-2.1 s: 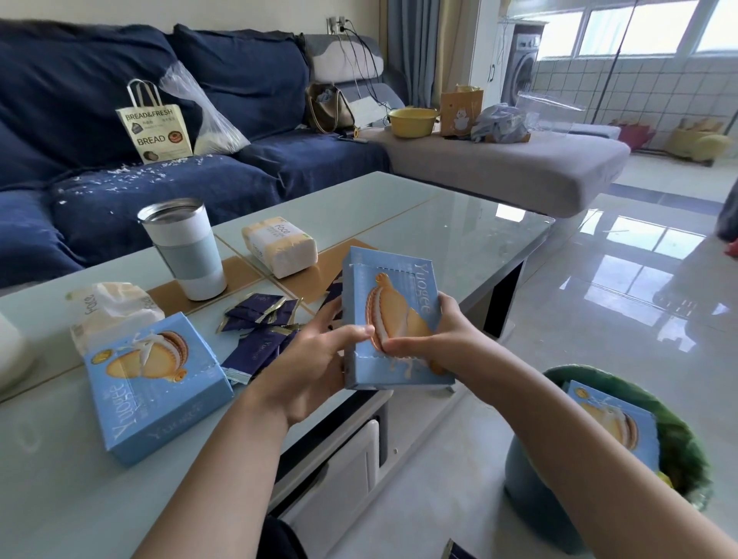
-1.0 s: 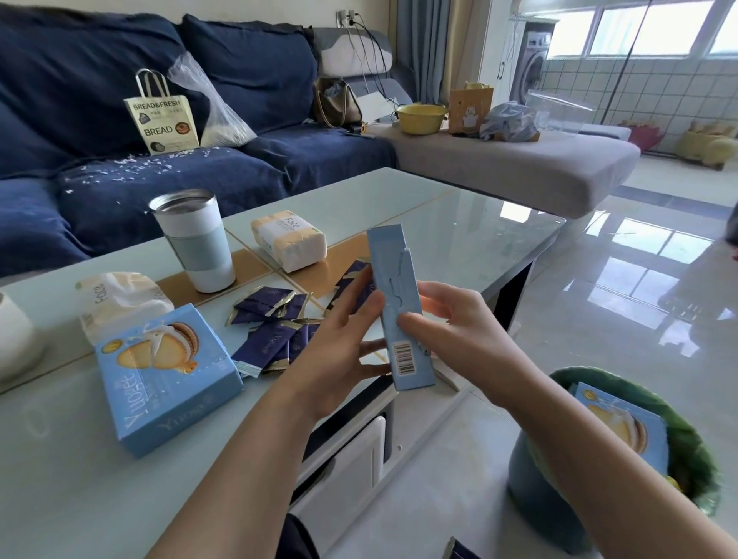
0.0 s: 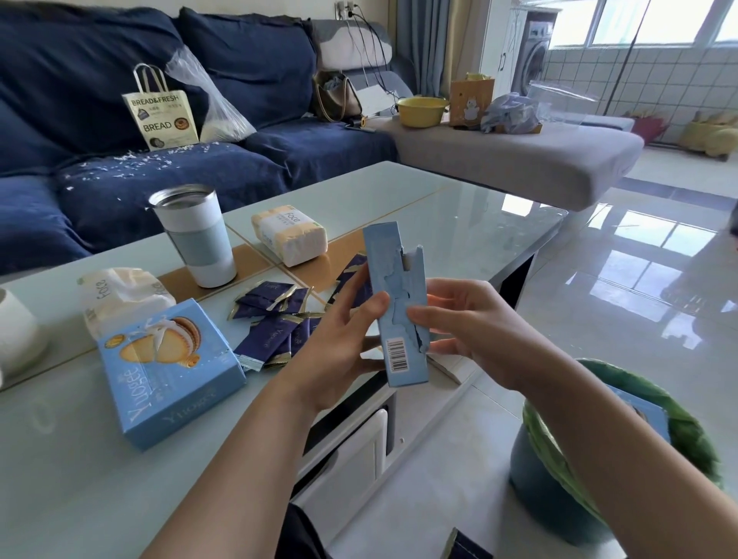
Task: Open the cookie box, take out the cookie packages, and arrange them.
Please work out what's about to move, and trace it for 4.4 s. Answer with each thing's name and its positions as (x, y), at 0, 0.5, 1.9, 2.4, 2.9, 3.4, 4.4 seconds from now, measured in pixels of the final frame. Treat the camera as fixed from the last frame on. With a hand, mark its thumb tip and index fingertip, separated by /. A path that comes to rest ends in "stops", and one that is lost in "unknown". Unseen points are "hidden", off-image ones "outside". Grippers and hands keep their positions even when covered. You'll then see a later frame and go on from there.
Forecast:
light blue cookie box: (395, 304) (390, 301) (368, 315) (373, 300) (370, 294) (359, 294) (345, 309)
bunch of navy cookie packets: hidden hidden (371, 303) (388, 291) (394, 280) (382, 279) (400, 240)
left hand: (388, 294)/(383, 262) (380, 289)/(379, 258) (362, 302)/(362, 305) (383, 307)/(380, 284) (383, 306)/(380, 281) (371, 302)/(374, 292) (332, 293)/(334, 288)
right hand: (408, 306)/(393, 292) (412, 301)/(398, 292) (430, 319)/(410, 304) (374, 316)/(387, 275) (391, 292)/(400, 259) (379, 290)/(389, 261) (402, 236)/(402, 233)

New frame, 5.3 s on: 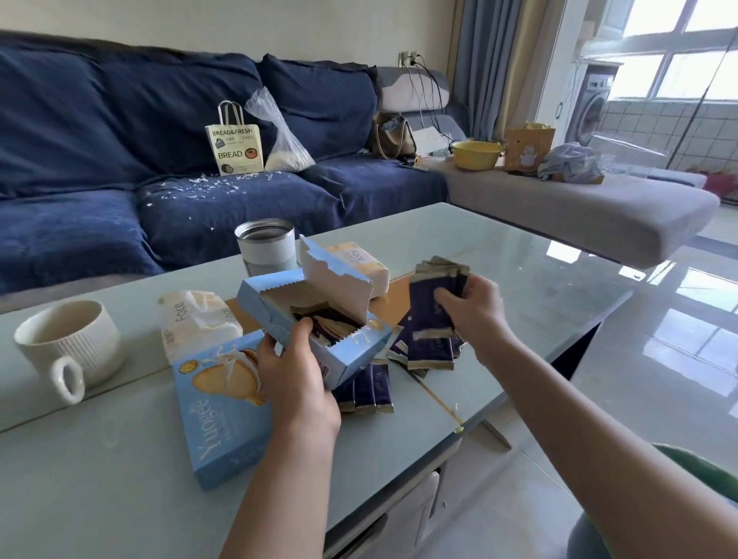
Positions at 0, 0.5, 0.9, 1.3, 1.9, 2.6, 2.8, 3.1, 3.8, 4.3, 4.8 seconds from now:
light blue cookie box: (316, 318) (308, 316) (345, 316) (417, 351) (463, 394) (406, 363) (419, 359) (422, 360) (392, 356) (340, 333) (321, 322)
bunch of navy cookie packets: (436, 300) (401, 323) (432, 341) stops
bunch of navy cookie packets: (329, 324) (329, 324) (329, 324) (329, 324) (329, 324) (412, 352) (417, 355) (415, 353) (434, 331) (449, 308) (397, 334)
left hand: (306, 317)/(289, 310) (297, 313)/(290, 307) (340, 312)/(323, 298) (357, 313)/(349, 302) (413, 349)/(411, 346) (363, 314)/(357, 337) (399, 319)/(380, 340) (406, 320)/(384, 341) (358, 312)/(350, 331) (294, 311)/(298, 336) (276, 308)/(283, 329)
right hand: (437, 295)/(440, 294) (387, 328)/(386, 293) (393, 310)/(389, 286) (453, 298)/(446, 312) (476, 324)/(475, 349) (422, 361)/(423, 354) (400, 377)/(426, 344) (435, 381)/(429, 347) (454, 353)/(441, 341) (465, 336)/(452, 300) (418, 348)/(398, 326)

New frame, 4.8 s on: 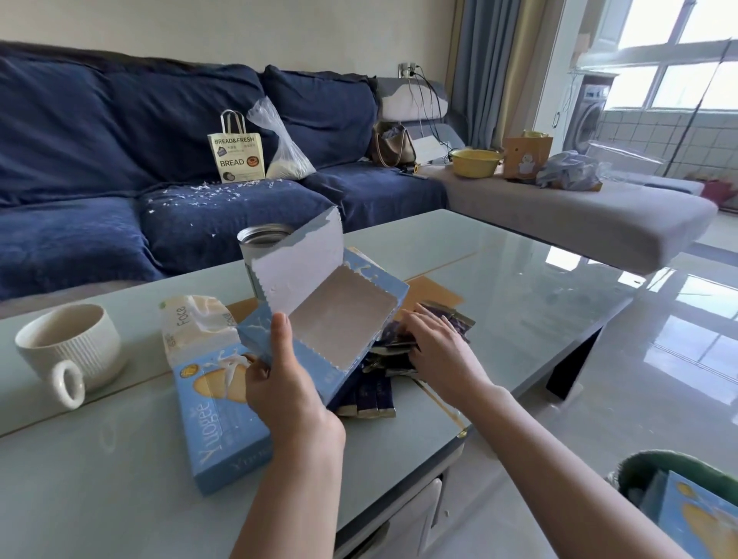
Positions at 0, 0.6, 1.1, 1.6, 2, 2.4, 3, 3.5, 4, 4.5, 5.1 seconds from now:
light blue cookie box: (325, 323) (391, 319) (496, 341) (628, 433) outside outside outside stops
light blue cookie box: (223, 413) (223, 413) (223, 413) (223, 413) (223, 413) (223, 413) (223, 413) (223, 413) (223, 413) (240, 403) (278, 352)
bunch of navy cookie packets: (398, 339) (368, 333) (345, 329) stops
left hand: (278, 310)/(285, 333) (377, 306)/(351, 299) (475, 356)/(449, 322) (606, 447)/(536, 406) (729, 549)/(651, 517) (722, 549)/(657, 501) (608, 439)/(593, 420) (385, 365)/(388, 361) (217, 396)/(206, 383) (209, 397)/(190, 429) (262, 360)/(220, 336)
right hand: (419, 352)/(399, 331) (471, 295)/(440, 308) (578, 317)/(523, 345) (663, 439)/(658, 433) outside outside (667, 458)/(668, 418) (466, 392)/(461, 369) (298, 393)/(311, 380) (269, 386)/(301, 388) (317, 360)/(328, 345)

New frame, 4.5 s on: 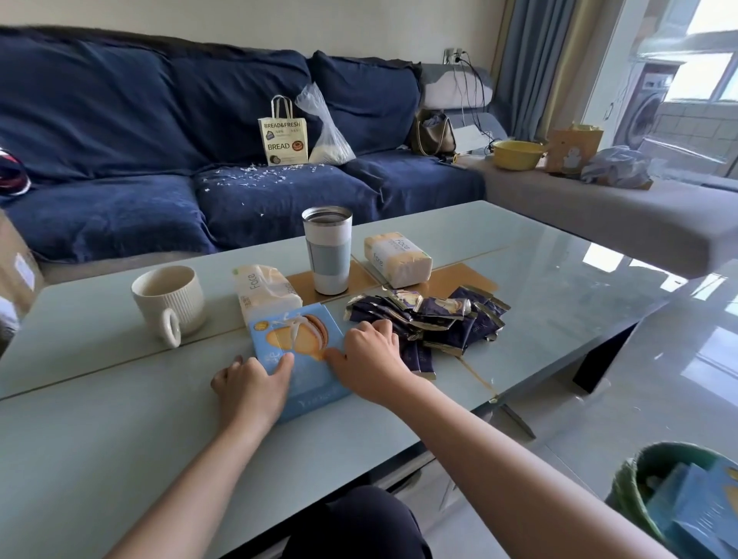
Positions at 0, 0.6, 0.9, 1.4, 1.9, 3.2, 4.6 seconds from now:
light blue cookie box: (302, 357) (340, 315) (421, 310) (477, 314) (469, 318) (481, 364) (475, 358)
left hand: (281, 348)/(262, 374) (331, 318)/(297, 297) (422, 311)/(383, 286) (481, 318)/(444, 286) (466, 326)/(445, 303) (472, 325)/(463, 317) (467, 319)/(453, 316)
right hand: (331, 343)/(355, 349) (375, 323)/(383, 313) (461, 317)/(453, 315) (524, 324)/(532, 311) (499, 336)/(500, 324) (499, 319)/(506, 331) (514, 319)/(536, 317)

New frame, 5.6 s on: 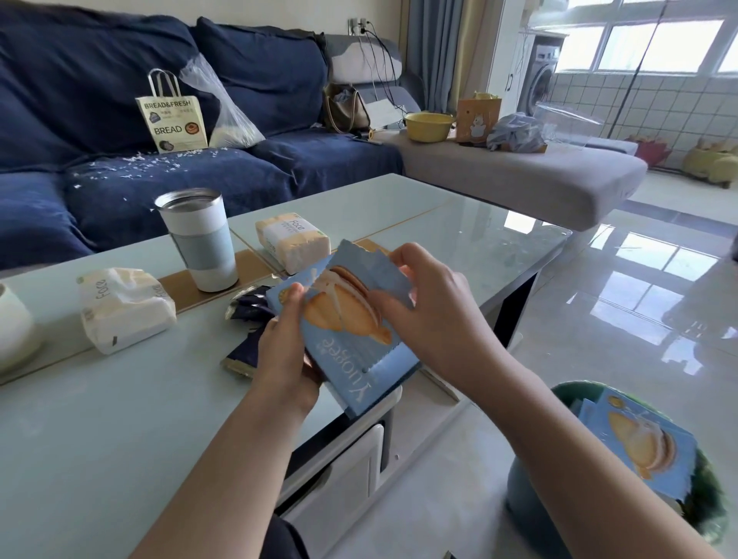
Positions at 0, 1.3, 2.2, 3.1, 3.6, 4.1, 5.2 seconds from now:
light blue cookie box: (348, 328) (374, 323) (349, 324) (348, 330) (334, 331) (328, 327) (289, 306)
stack of navy cookie packets: hidden (379, 305) (361, 314) (364, 322) (362, 310) (352, 312) (374, 285)
left hand: (302, 284)/(319, 294) (365, 312)/(321, 283) (324, 298)/(318, 283) (328, 304)/(320, 281) (314, 302)/(308, 281) (307, 303)/(297, 282) (262, 289)/(252, 279)
right hand: (373, 285)/(381, 267) (386, 252)/(360, 273) (345, 327)/(371, 304) (343, 343)/(375, 326) (330, 343)/(359, 292) (324, 342)/(351, 303) (352, 291)/(382, 269)

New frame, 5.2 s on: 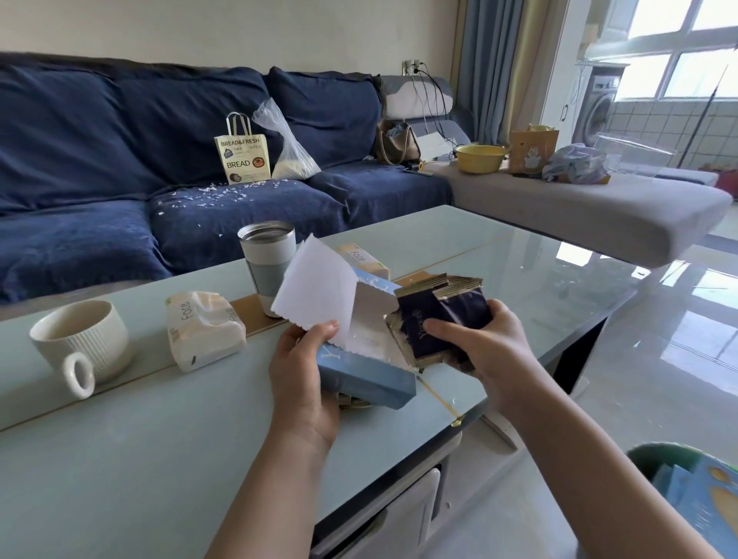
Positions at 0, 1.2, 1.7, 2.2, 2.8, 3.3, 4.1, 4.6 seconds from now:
light blue cookie box: (360, 340) (280, 315) (297, 315) (393, 332) (464, 354) (588, 409) outside outside
stack of navy cookie packets: (439, 322) hidden (260, 370) (260, 370) (260, 370) (260, 370) hidden hidden
left hand: (336, 322)/(326, 312) (225, 326)/(219, 331) (249, 322)/(242, 331) (370, 327)/(359, 309) (473, 361)/(423, 336) (600, 415)/(532, 370) outside/(711, 467) (713, 495)/(682, 464)

